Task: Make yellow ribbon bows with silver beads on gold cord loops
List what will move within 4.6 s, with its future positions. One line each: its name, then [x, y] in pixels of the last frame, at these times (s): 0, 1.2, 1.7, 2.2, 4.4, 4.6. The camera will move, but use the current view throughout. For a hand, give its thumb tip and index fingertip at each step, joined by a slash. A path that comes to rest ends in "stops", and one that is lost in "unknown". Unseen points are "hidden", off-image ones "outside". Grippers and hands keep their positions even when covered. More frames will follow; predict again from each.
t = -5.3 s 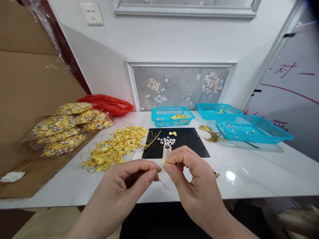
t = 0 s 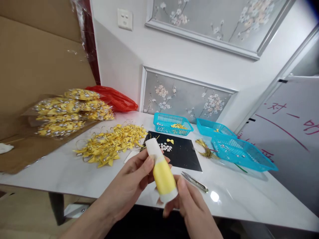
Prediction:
yellow thread spool: [161, 171] [139, 165] [99, 144] [156, 142] [154, 163] [155, 172]
left hand: [157, 155]/[163, 155] [143, 156]/[150, 157] [111, 140]/[114, 133] [163, 127]/[172, 129] [172, 144]/[173, 138] [173, 154]/[171, 147]
right hand: [178, 175]/[161, 182] [202, 148]/[204, 158] unknown

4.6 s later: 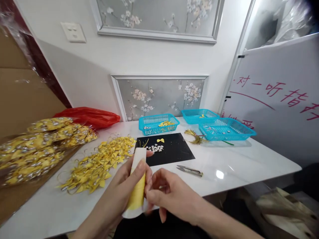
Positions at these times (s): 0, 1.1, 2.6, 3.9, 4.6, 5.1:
yellow thread spool: [137, 184] [125, 196] [131, 189] [132, 186] [136, 131] [138, 129]
metal thread snips: [190, 171] [163, 191] [203, 156] [206, 161] stops
left hand: [150, 160]/[151, 153] [115, 173]/[132, 168] [119, 169]/[132, 161] [131, 177]/[135, 172] [140, 119]/[138, 119] [146, 121]/[144, 117]
right hand: [143, 194]/[151, 189] [166, 188]/[166, 210] [207, 159]/[202, 157] [171, 172]/[177, 187] [191, 165]/[192, 181] [206, 153]/[205, 165]

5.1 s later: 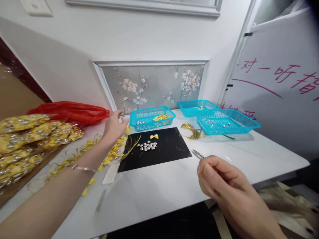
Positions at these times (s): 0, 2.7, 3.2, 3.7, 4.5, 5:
long yellow thread strand: hidden [154, 155] hidden hidden [170, 211] [170, 203]
left hand: [133, 117]/[130, 112] [75, 146]/[75, 153] [158, 176]/[162, 177] [167, 162]/[164, 162] [173, 200]/[171, 183] [162, 195]/[165, 200]

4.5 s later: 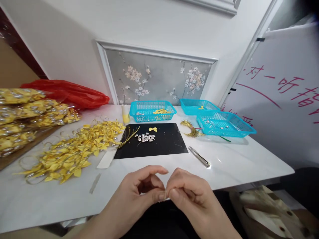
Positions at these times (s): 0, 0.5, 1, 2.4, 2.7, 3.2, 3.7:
long yellow thread strand: [166, 199] [165, 192] [156, 184] [156, 184] [157, 185] [156, 186] [159, 184]
left hand: [169, 189]/[168, 174] [159, 183]/[161, 188] [157, 177]/[157, 190] [156, 185]/[151, 196] [149, 172]/[154, 188] [160, 181]/[148, 199] [146, 175]/[130, 196]
right hand: [167, 189]/[166, 206] [173, 183]/[171, 199] [158, 188]/[155, 170] [164, 181]/[159, 196] [165, 181]/[159, 195] [163, 181]/[157, 194] [175, 180]/[171, 192]

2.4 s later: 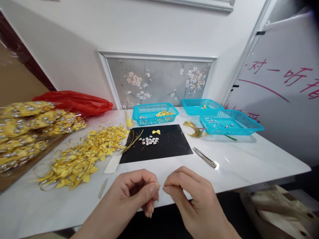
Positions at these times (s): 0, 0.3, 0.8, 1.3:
left hand: [162, 188]/[157, 200] [154, 175]/[160, 191] [166, 184]/[154, 202] [151, 179]/[137, 199]
right hand: [170, 184]/[165, 199] [171, 184]/[166, 199] [169, 184]/[163, 197] [181, 183]/[177, 195]

